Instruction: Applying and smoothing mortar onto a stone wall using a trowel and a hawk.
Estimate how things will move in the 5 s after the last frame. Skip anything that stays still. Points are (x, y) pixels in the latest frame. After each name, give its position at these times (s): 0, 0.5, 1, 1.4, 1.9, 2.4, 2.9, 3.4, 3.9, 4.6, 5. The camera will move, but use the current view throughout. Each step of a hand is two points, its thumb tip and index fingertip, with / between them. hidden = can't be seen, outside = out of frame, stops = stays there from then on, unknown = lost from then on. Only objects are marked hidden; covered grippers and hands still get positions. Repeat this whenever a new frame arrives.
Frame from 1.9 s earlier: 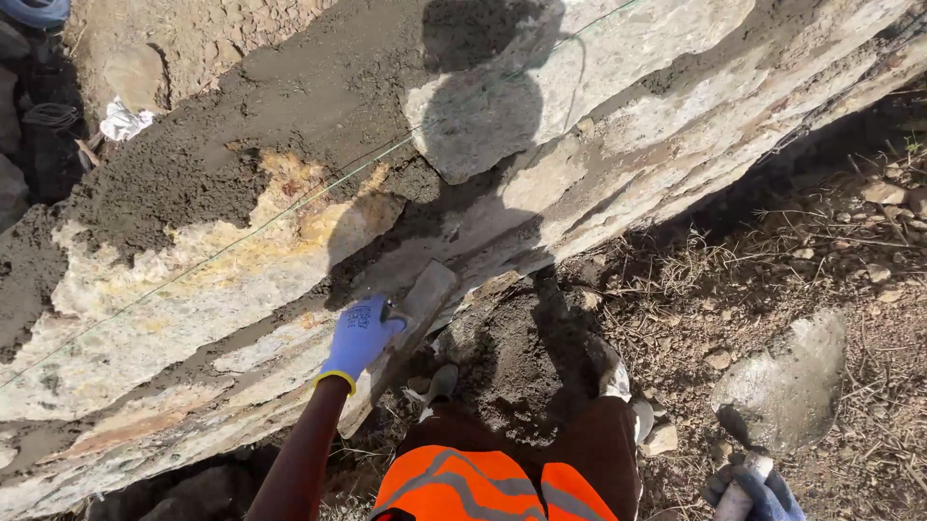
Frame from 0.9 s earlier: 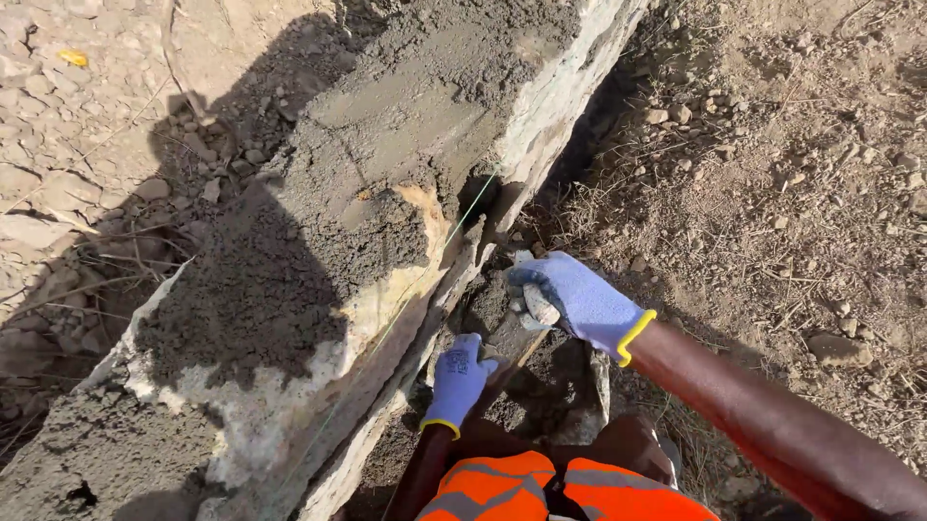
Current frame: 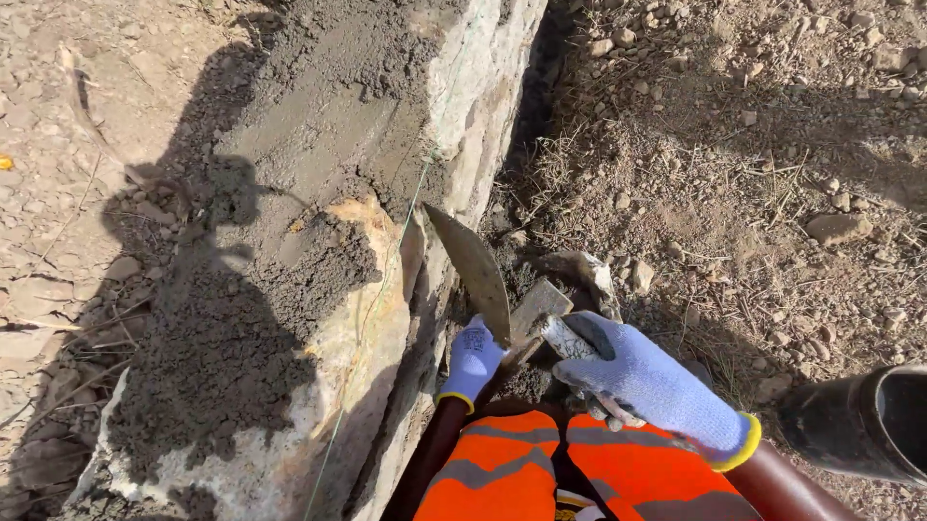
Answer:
metal trowel with white handle: (475, 278) (640, 263) (563, 388) (558, 381) (561, 355) (638, 251) (610, 302) (652, 290) (467, 249) (670, 275) (675, 199)
wooden float (hawk): (530, 321) (503, 334) (485, 337) (489, 339) (494, 341) (500, 308) (530, 311) (485, 359) (481, 401) (491, 369) (490, 368)
left hand: (501, 345)/(496, 342) (497, 331)/(483, 326) (488, 343)/(468, 338) (488, 349)/(476, 341) (491, 352)/(477, 341) (490, 333)/(477, 319) (514, 303)/(502, 315) (472, 354)/(443, 342) (454, 368)/(445, 352) (477, 353)/(466, 359) (479, 357)/(457, 357)
right hand: (559, 363)/(567, 354) (630, 316)/(637, 313) (556, 413)/(556, 415) (549, 398)/(548, 405) (556, 376)/(565, 382) (616, 294)/(619, 294) (623, 349)/(608, 347) (551, 322)/(571, 316) (451, 326)/(452, 318) (567, 331)/(606, 333) (592, 276)/(603, 273)

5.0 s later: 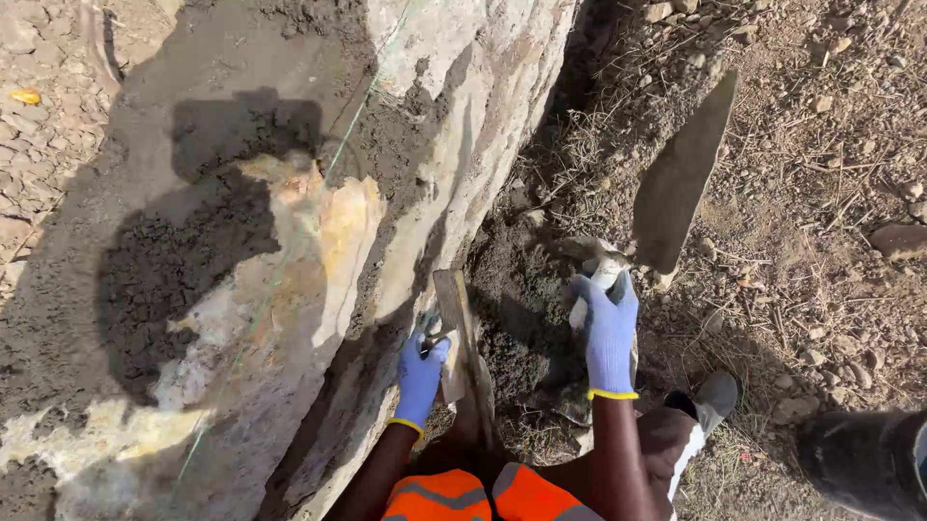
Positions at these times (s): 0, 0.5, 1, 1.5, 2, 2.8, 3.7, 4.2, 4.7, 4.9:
metal trowel with white handle: (678, 185) (561, 356) (539, 358) (587, 267) (678, 270) (568, 248) (575, 322) (587, 273) (632, 213) (713, 222)
wooden float (hawk): (462, 355) (458, 344) (454, 332) (462, 334) (451, 337) (438, 334) (449, 345) (483, 314) (472, 302) (457, 324)
left hand: (449, 341)/(430, 338) (449, 355)/(436, 347) (451, 347)/(441, 334) (455, 338)/(443, 329) (441, 346)/(425, 335) (432, 337)/(417, 326) (448, 357)/(431, 346) (480, 320)/(462, 310) (458, 323)/(443, 305) (446, 334)/(436, 318)
right hand: (571, 268)/(585, 265) (547, 392)/(546, 395) (523, 385)/(523, 388) (561, 309)/(557, 304) (566, 267)/(593, 267) (533, 299)/(538, 303) (561, 348)/(566, 350) (576, 306)/(570, 308) (628, 309)/(626, 318) (686, 317)/(655, 286)

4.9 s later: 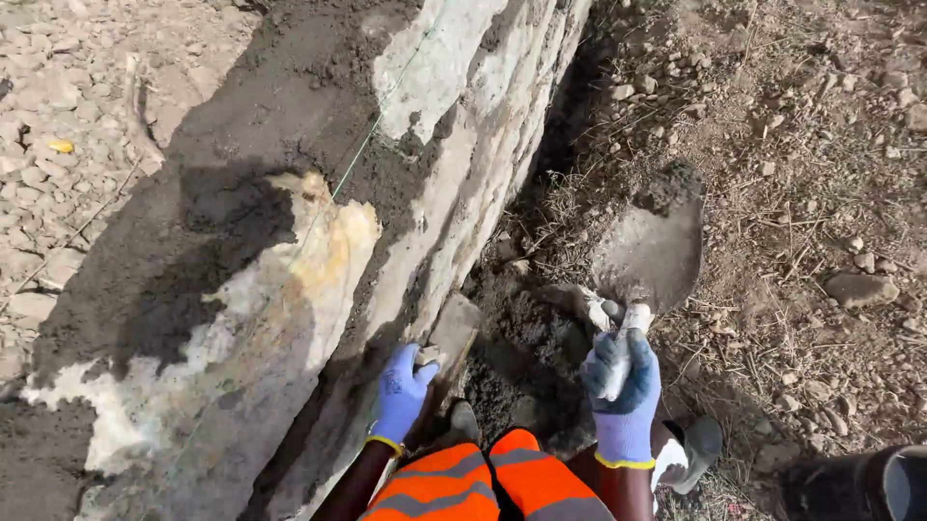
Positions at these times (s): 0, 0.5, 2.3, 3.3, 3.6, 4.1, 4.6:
metal trowel with white handle: (650, 253) (475, 210) (456, 220) (420, 247) (423, 202) (425, 222) (498, 203)
wooden float (hawk): (443, 355) (432, 365) (448, 358) (447, 367) (451, 358) (450, 341) (452, 333)
left hand: (433, 363)/(424, 350) (420, 376)/(408, 359) (434, 369)/(427, 354) (432, 364)/(439, 342) (436, 356)/(431, 349) (435, 357)/(430, 356) (423, 360)/(424, 340)
right hand: (635, 333)/(610, 308) (440, 290)/(462, 273) (471, 279)/(453, 291) (442, 319)/(433, 326) (429, 269)/(427, 276) (453, 282)/(456, 290) (498, 282)/(524, 262)

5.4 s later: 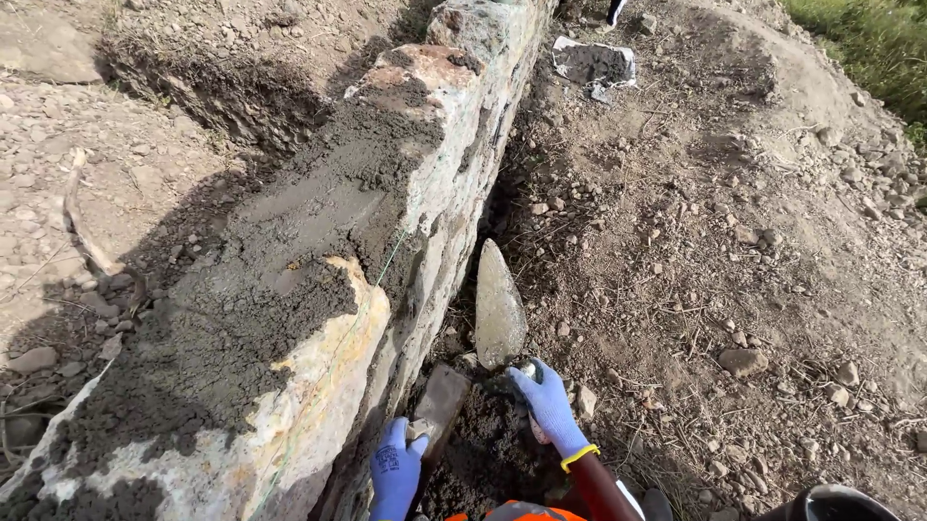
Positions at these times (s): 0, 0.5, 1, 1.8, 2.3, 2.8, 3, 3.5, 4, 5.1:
metal trowel with white handle: (498, 311) (492, 328) (554, 233) (512, 259) (502, 267) (492, 274) (488, 277) (539, 330) (543, 309) (396, 279)
wooden float (hawk): (436, 415) (436, 410) (435, 406) (428, 422) (427, 427) (417, 446) (415, 445) (445, 427) (452, 434) (420, 495)
left hand: (420, 439)/(406, 422) (407, 447)/(406, 419) (422, 426)/(409, 408) (423, 442)/(402, 429) (415, 463)/(397, 439) (420, 474)/(391, 461) (412, 471)/(384, 455) (433, 459)/(421, 442) (435, 460)/(425, 435) outside/(389, 519)
right hand: (509, 368)/(517, 375) (504, 383)/(512, 391) (550, 310)/(543, 313) (523, 320)/(519, 326) unknown

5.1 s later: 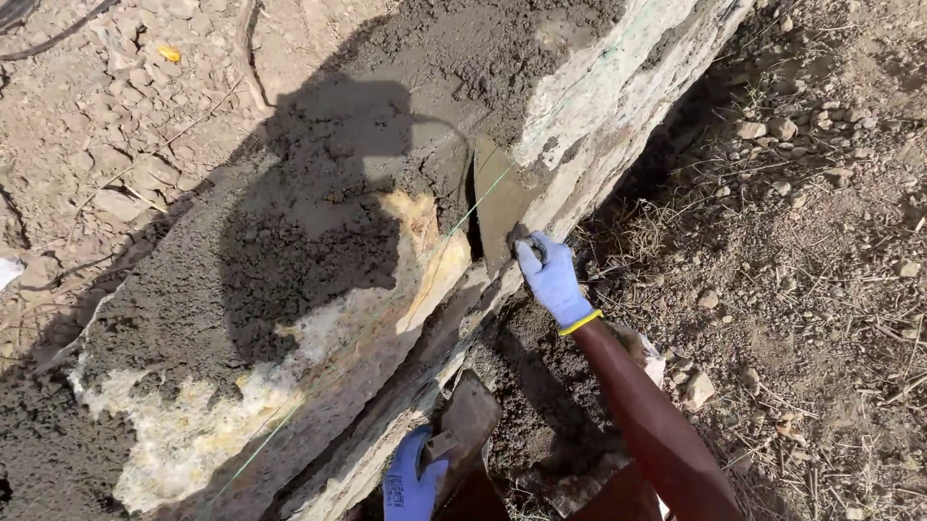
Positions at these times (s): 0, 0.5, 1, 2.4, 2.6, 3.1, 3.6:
metal trowel with white handle: (500, 203) (489, 234) (473, 262) (496, 289) (520, 267) (503, 250) (501, 286)
wooden float (hawk): (463, 427) (461, 414) (482, 423) (462, 426) (462, 423) (438, 431) (443, 431)
left hand: (446, 462)/(429, 434) (436, 446)/(431, 410) (457, 450)/(452, 417) (434, 450)/(430, 417) (436, 446)/(432, 413) (416, 464)/(407, 426) (418, 454)/(414, 423)
right hand: (519, 245)/(524, 247) (501, 278)/(501, 289) (487, 317)/(496, 333) (515, 338)/(534, 321) (535, 316)/(562, 299) (504, 296)/(518, 288) (502, 330)/(522, 323)

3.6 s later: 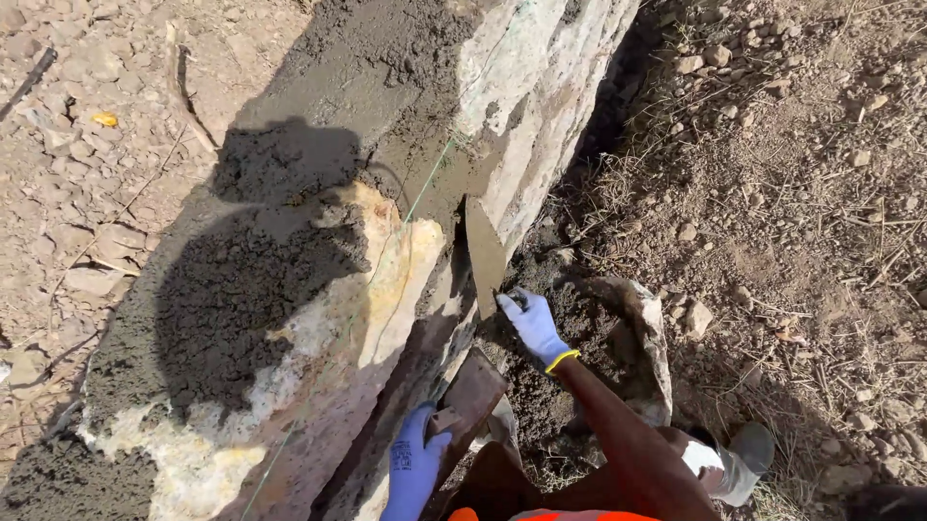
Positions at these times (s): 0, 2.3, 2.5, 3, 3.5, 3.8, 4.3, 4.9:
metal trowel with white handle: (485, 258) (650, 314) (671, 281) (847, 325) (526, 214) (670, 184) (601, 189) (519, 149)
wooden float (hawk): (463, 407) hidden (531, 329) (501, 355) (486, 370) (499, 361) (484, 362) (480, 369)
right hand: (497, 297)/(514, 288) (672, 348)/(675, 342) (677, 355)/(661, 345) (773, 363)/(749, 341) (499, 337)/(525, 307) (604, 299)/(611, 295) (617, 286)/(629, 265) (526, 207)/(536, 198)

